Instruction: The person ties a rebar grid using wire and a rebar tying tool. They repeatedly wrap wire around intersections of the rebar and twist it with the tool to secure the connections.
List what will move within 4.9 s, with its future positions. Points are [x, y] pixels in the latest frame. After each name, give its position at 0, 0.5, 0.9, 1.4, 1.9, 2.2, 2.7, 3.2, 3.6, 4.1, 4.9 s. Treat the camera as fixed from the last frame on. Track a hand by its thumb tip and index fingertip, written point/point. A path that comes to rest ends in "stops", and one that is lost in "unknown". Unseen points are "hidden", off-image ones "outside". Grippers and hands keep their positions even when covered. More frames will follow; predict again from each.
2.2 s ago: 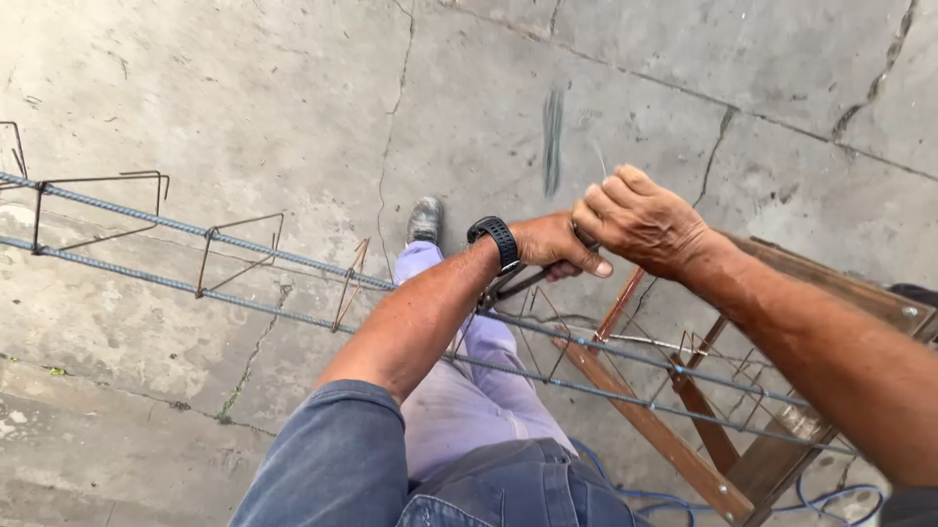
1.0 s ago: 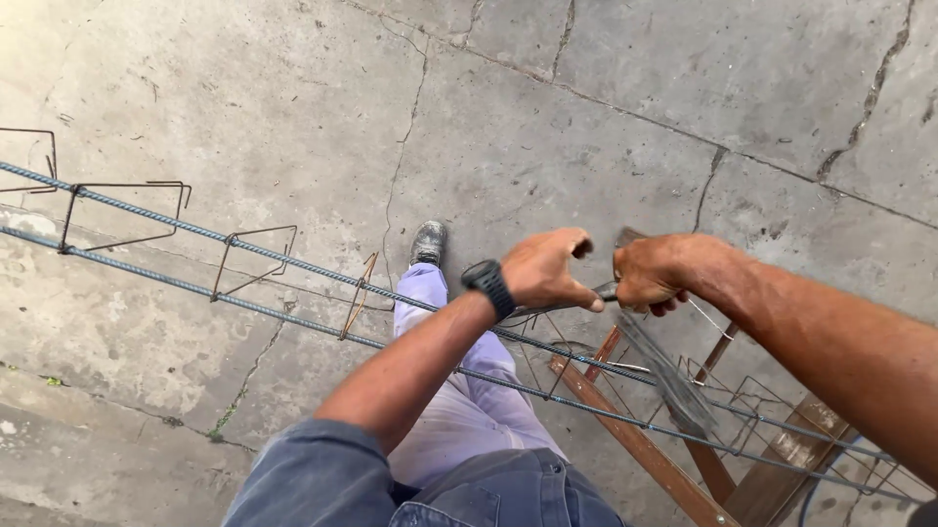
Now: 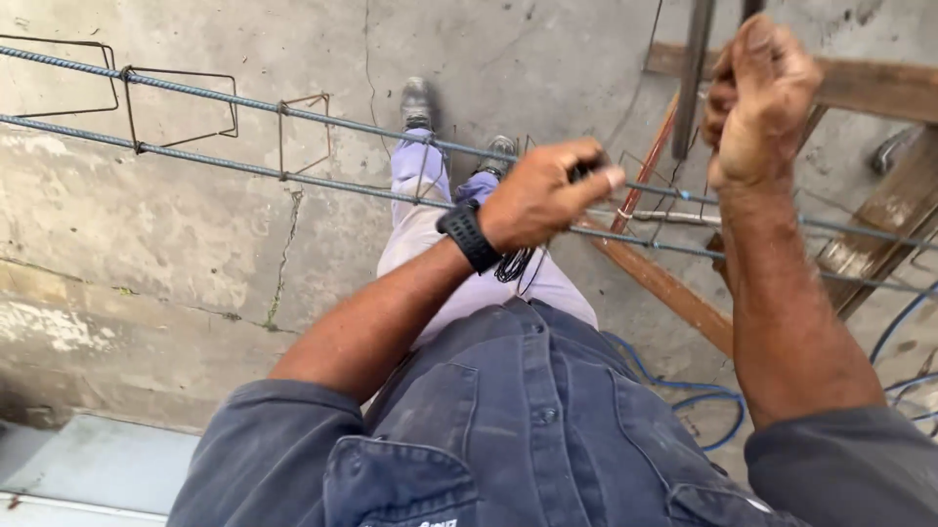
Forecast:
steel tying pincers: [703, 37] [686, 167] [850, 409] [765, 313] [698, 253] [692, 253] [680, 254] stops
bundle of tie wire: [525, 246] [502, 260] [405, 331] [413, 346] [420, 359] [435, 352] [423, 357] hidden hidden hidden hidden
left hand: [621, 175]/[597, 193] [571, 142]/[537, 192] [477, 263]/[470, 260] [470, 347]/[429, 365] [526, 344]/[475, 365] [543, 358]/[492, 372] [504, 339]/[485, 335] [500, 282]/[502, 290] [496, 261]/[498, 240] [521, 236]/[520, 213] [535, 227]/[534, 212]
right hand: [749, 26]/[732, 61] [695, 265]/[696, 285] [847, 407]/[820, 365] [838, 336]/[799, 312] [723, 258]/[742, 258] [653, 270]/[646, 286] [584, 272]/[569, 290] [517, 202]/[529, 205] [537, 202]/[543, 206] [546, 208]/[550, 209] [538, 218]/[546, 215]

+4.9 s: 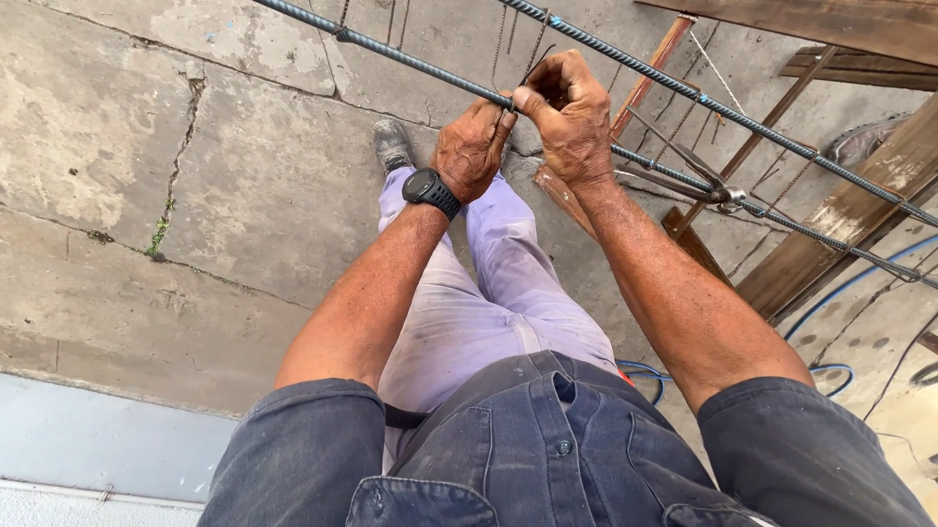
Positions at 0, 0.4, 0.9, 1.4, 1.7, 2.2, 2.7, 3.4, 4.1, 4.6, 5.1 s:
bundle of tie wire: hidden [421, 104] [401, 100] [402, 107] [395, 112] [396, 118] [402, 129] [417, 163] [423, 275] [469, 290] [472, 306]
left hand: [509, 115]/[509, 98] [507, 116]/[504, 108] [506, 118]/[508, 106] [511, 116]/[503, 99] [513, 112]/[498, 105] [519, 110]/[502, 96] [519, 108]/[503, 102] [495, 119]/[495, 97] [515, 147]/[528, 162] [508, 168]/[523, 168] [524, 171]/[531, 177]
right hand: [520, 89]/[533, 83] [515, 117]/[523, 117] [517, 129]/[534, 100] [541, 95]/[516, 133] [515, 95]/[510, 111] [543, 77]/[539, 88] [525, 94]/[537, 101] [512, 102]/[535, 112] [508, 100]/[524, 105] [700, 182]/[736, 172] unknown

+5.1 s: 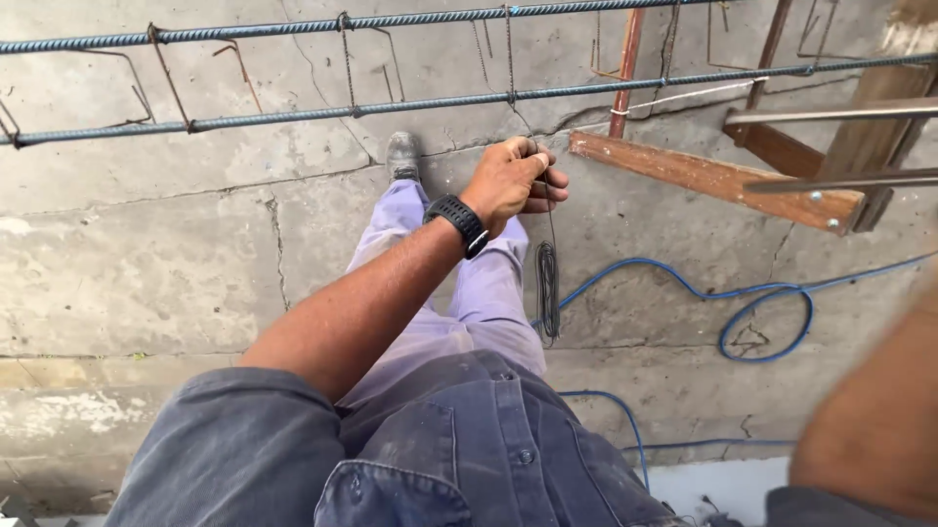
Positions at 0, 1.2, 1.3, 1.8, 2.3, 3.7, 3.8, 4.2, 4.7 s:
steel tying pincers: hidden [576, 200] [573, 202] [562, 210] [554, 217] [560, 177] [554, 189] [526, 215] [518, 207]
bundle of tie wire: [548, 290] [527, 299] [522, 302] [528, 291] [554, 289] [643, 228] [632, 252] [561, 309] [524, 330]
left hand: [542, 158]/[551, 160] [536, 165]/[542, 171] [537, 164]/[542, 171] [532, 168]/[536, 175] [534, 176]/[536, 184] [602, 141]/[584, 170] [586, 150]/[574, 181] [558, 189]/[539, 199] [553, 181]/[529, 194]

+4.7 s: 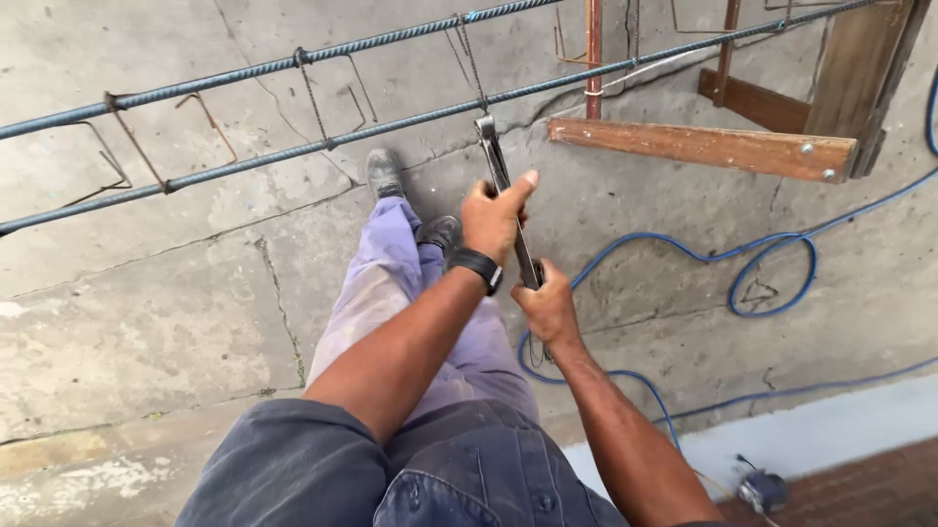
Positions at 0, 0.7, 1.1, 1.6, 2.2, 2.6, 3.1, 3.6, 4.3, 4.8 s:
steel tying pincers: [509, 205] [510, 238] [507, 219] [529, 205] [535, 253] [808, 258] outside [686, 49] [570, 27] [570, 27]
bundle of tie wire: [536, 329] [532, 340] [544, 323] [555, 262] [576, 336] [590, 386] [494, 300] [456, 212] [405, 285] [374, 328]
left hand: [540, 175]/[517, 191] [539, 191]/[527, 206] [535, 186]/[521, 220] [562, 178]/[543, 207] [569, 274]/[552, 270] [599, 339]/[592, 325] [536, 176]/[514, 203] [479, 157]/[468, 215] [453, 200]/[461, 172] [427, 181]/[422, 153]
right hand: [519, 287]/[522, 277] [485, 282]/[501, 291] [503, 295]/[513, 282] [540, 289]/[570, 259] [564, 301]/[569, 298] [779, 375]/[740, 369] outside [727, 47]/[763, 29] [461, 39]/[466, 27] [446, 17]/[461, 38]

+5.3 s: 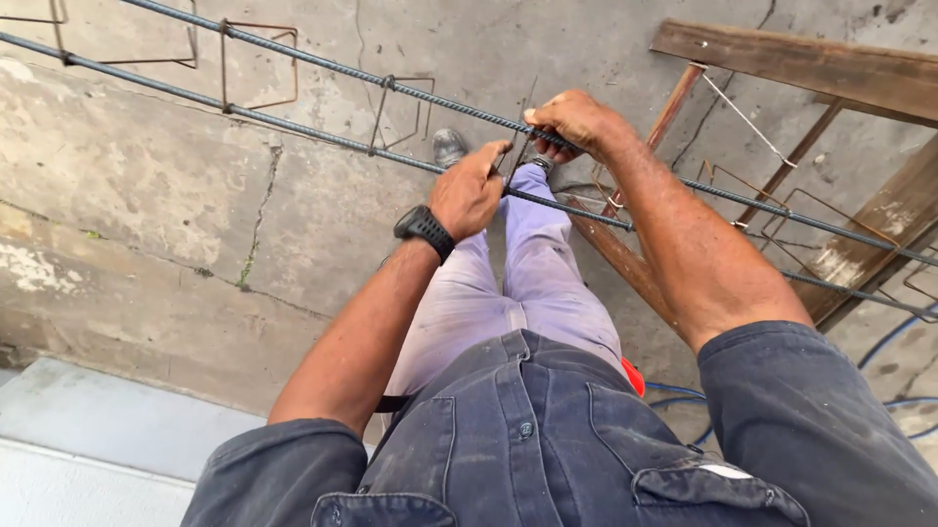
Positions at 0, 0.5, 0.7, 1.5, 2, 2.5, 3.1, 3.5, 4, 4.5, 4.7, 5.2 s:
steel tying pincers: [589, 195] [589, 195] [589, 195] [589, 195] [589, 195] [589, 195] [589, 195] [589, 195] [589, 195] [589, 195] [700, 237] [857, 115]
bundle of tie wire: [406, 283] [481, 258] [470, 273] [470, 267] [471, 265] [467, 281] [670, 96] [585, 162] [494, 232] [486, 150] [477, 36] [514, 39]
left hand: [492, 183]/[507, 147] [526, 145]/[519, 159] [527, 147]/[521, 162] [522, 158]/[519, 157] [521, 161]/[518, 157] [516, 166]/[511, 164] [670, 58]/[638, 99] [722, 102]/[647, 126] [535, 174]/[532, 119] [559, 135]/[548, 119] [555, 112]/[544, 134] [562, 110]/[550, 131]
right hand: [525, 121]/[535, 134] [528, 104]/[533, 114] [552, 88]/[530, 110] [528, 147]/[564, 143] [541, 138]/[539, 131] [534, 130]/[535, 123] [542, 133]/[544, 137] [554, 121]/[548, 89] [549, 122]/[539, 140] [674, 280]/[716, 249] [695, 266]/[713, 256] [775, 144]/[774, 169]

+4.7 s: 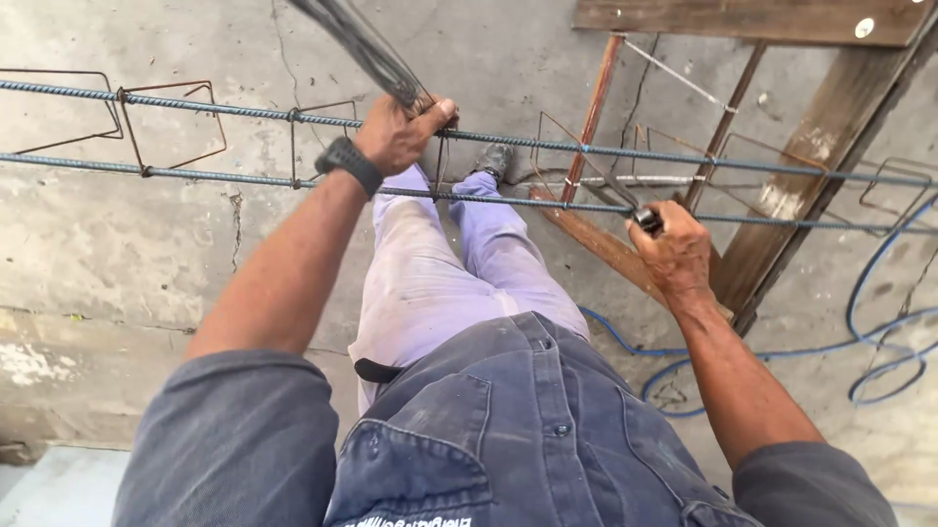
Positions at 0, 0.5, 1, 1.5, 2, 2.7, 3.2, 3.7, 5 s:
steel tying pincers: [616, 195] [690, 40] [586, 62] [535, 40] [514, 33] [565, 36] [556, 124] [576, 65] [569, 22]
bundle of tie wire: [359, 44] [398, 40] [392, 48] [398, 51] [401, 50] [425, 34] [599, 69] [609, 45] [583, 8]
left hand: [453, 101]/[452, 124] [461, 99]/[458, 120] [442, 70]/[414, 58] [427, 57]/[419, 61] [425, 58]/[417, 60] [453, 49]/[445, 36] [540, 104]/[554, 90] [555, 89]/[552, 75] [590, 54]/[581, 29]
right hand: [633, 223]/[648, 210] [649, 91]/[654, 116] [573, 84]/[541, 41] [556, 32]/[479, 15] [497, 43]/[445, 26] outside [604, 169]/[661, 157] [614, 96]/[694, 23] [633, 24]/[626, 9]

